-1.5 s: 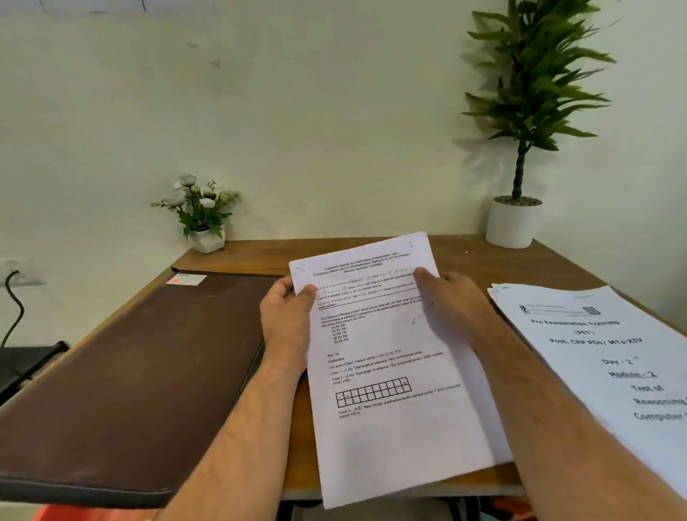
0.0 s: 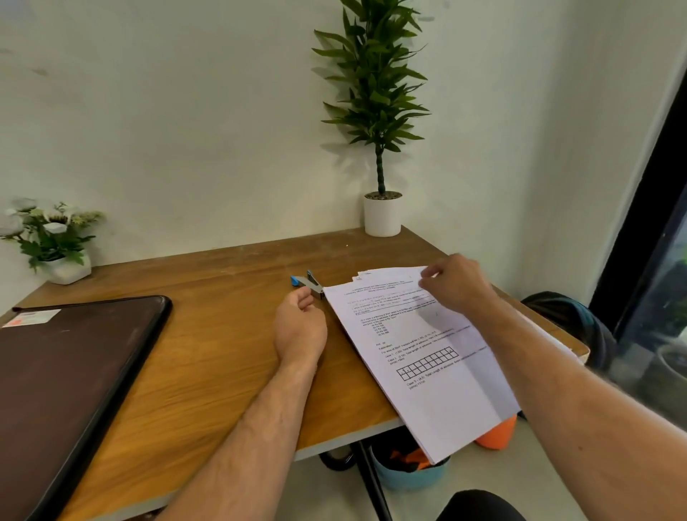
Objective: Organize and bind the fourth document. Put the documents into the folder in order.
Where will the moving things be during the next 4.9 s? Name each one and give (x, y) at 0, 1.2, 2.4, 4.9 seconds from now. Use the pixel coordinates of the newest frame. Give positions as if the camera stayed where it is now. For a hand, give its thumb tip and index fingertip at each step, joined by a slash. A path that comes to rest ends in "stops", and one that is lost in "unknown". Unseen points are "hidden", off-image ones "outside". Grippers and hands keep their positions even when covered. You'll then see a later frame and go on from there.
stapled printed document with grid diagram: (419, 349) (392, 365) stops
brown zip folder with clear sleeves: (59, 392) (59, 392) (59, 407) (202, 388)
small blue stapler: (307, 284) (351, 262) (358, 264) (358, 264)
left hand: (307, 310)/(304, 286) (272, 303)/(277, 289) (96, 376)/(36, 370) (162, 300)/(150, 290)
right hand: (424, 280)/(422, 276) (350, 258)/(359, 257) (197, 358)/(205, 362) (293, 300)/(297, 309)

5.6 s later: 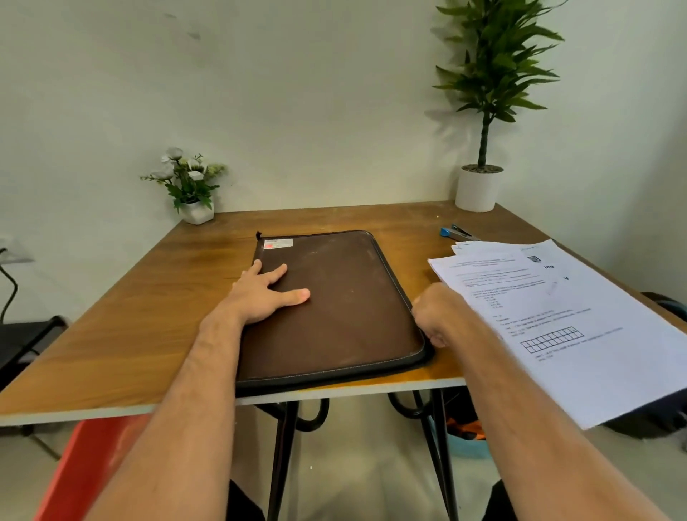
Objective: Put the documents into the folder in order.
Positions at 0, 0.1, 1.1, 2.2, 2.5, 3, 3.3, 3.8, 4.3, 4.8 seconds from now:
brown zip folder with clear sleeves: (327, 301) (326, 302) (335, 294) (281, 297) (268, 295) (264, 295) stops
left hand: (309, 290)/(286, 265) (309, 289)/(286, 266) (267, 273)/(270, 266) (182, 241)/(234, 255) (126, 239)/(174, 226) (70, 307)/outside (90, 347)/outside (276, 315)/(283, 310) (310, 346)/(313, 329) (333, 322)/(337, 312)
right hand: (422, 309)/(423, 317) (425, 319)/(428, 333) (243, 402)/(247, 409) (170, 321)/(202, 287) (148, 333)/(152, 277) (252, 333)/(257, 330) (260, 331)/(262, 308) (344, 318)/(345, 314) (366, 342)/(350, 322) (387, 303)/(384, 288)

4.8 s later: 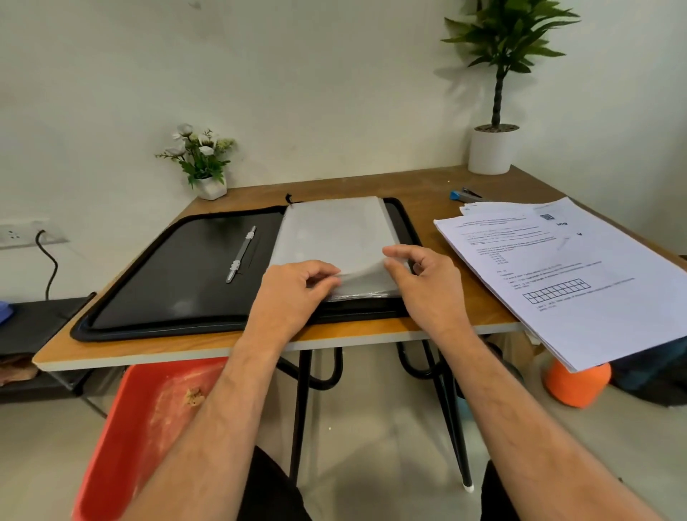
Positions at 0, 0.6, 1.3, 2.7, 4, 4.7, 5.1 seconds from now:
stapled printed document with grid diagram: (553, 274) (553, 274) (553, 274) (514, 266) (368, 263) (364, 267) (387, 269)
left hand: (336, 279)/(340, 270) (329, 276)/(330, 272) (338, 286)/(343, 255) (477, 232)/(476, 224) (315, 233)/(322, 225) (327, 241)/(342, 225) (371, 249)/(362, 225)
right hand: (387, 259)/(385, 245) (395, 260)/(389, 246) (384, 258)/(400, 235) (515, 260)/(508, 247) (420, 257)/(419, 247) (410, 253)/(403, 226) (431, 223)/(395, 238)

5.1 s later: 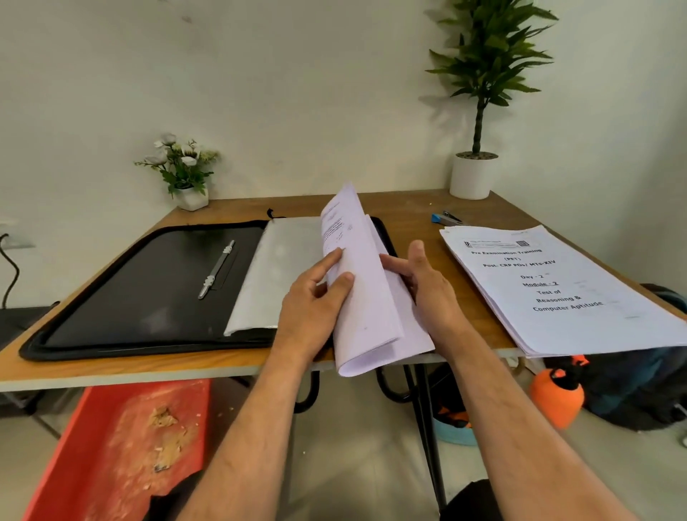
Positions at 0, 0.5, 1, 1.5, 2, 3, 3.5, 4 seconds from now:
stapled printed document with grid diagram: (365, 290) (371, 287) (380, 284) (390, 278) (391, 288) (394, 290) (397, 298) (403, 298)
left hand: (349, 270)/(341, 245) (334, 280)/(339, 248) (316, 310)/(315, 288) (323, 289)/(321, 275) (320, 292)/(326, 280) (297, 271)/(296, 262) (297, 273)/(301, 267) (310, 285)/(333, 270)
right hand: (409, 247)/(374, 260) (366, 297)/(389, 236) (375, 279)/(382, 244) (386, 283)/(395, 258) (389, 285)/(404, 244) (397, 285)/(404, 256) (404, 290)/(415, 232) (410, 257)/(407, 240)

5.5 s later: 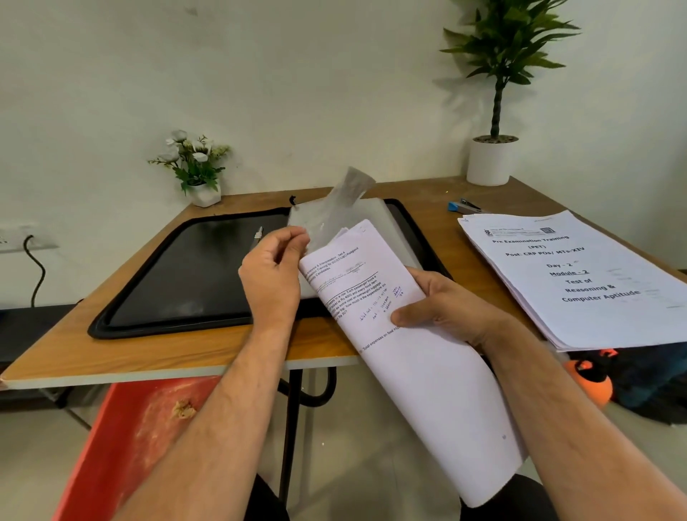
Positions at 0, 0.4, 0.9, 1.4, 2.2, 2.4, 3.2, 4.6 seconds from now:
stapled printed document with grid diagram: (413, 354) (411, 330) (395, 348) (384, 346) (429, 384) (431, 388) (414, 331) (351, 262)
left hand: (302, 238)/(304, 230) (317, 266)/(329, 273) (317, 267)/(319, 286) (307, 256)/(300, 271) (315, 234)/(310, 232) (319, 236)/(314, 232) (346, 253)/(341, 252) (343, 253)/(341, 249)
right hand: (393, 323)/(368, 282) (412, 316)/(385, 283) (384, 329)/(361, 299) (376, 325)/(353, 300) (399, 353)/(367, 334) (403, 346)/(364, 332) (390, 296)/(393, 295) (382, 271)/(371, 247)

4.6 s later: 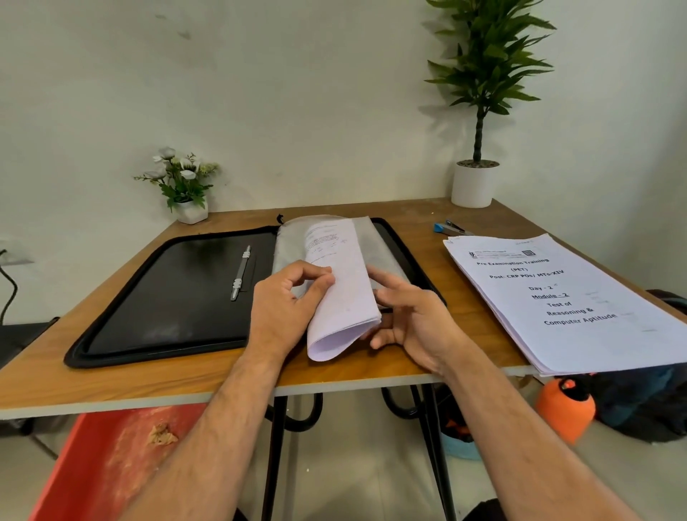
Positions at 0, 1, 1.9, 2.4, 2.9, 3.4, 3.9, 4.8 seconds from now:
stapled printed document with grid diagram: (338, 285) (332, 296) (342, 284) (338, 280) (339, 270) (333, 265) (330, 259) (333, 264)
left hand: (331, 276)/(328, 271) (304, 307)/(297, 261) (346, 293)/(335, 280) (384, 345)/(365, 289) (375, 328)/(365, 286) (367, 312)/(356, 284) (343, 285)/(342, 279) (336, 284)/(334, 279)
right hand: (370, 294)/(358, 270) (399, 304)/(388, 271) (413, 293)/(413, 278) (413, 281)/(420, 270) (404, 290)/(407, 283) (391, 288)/(395, 279) (381, 289)/(382, 282) (350, 312)/(338, 302)

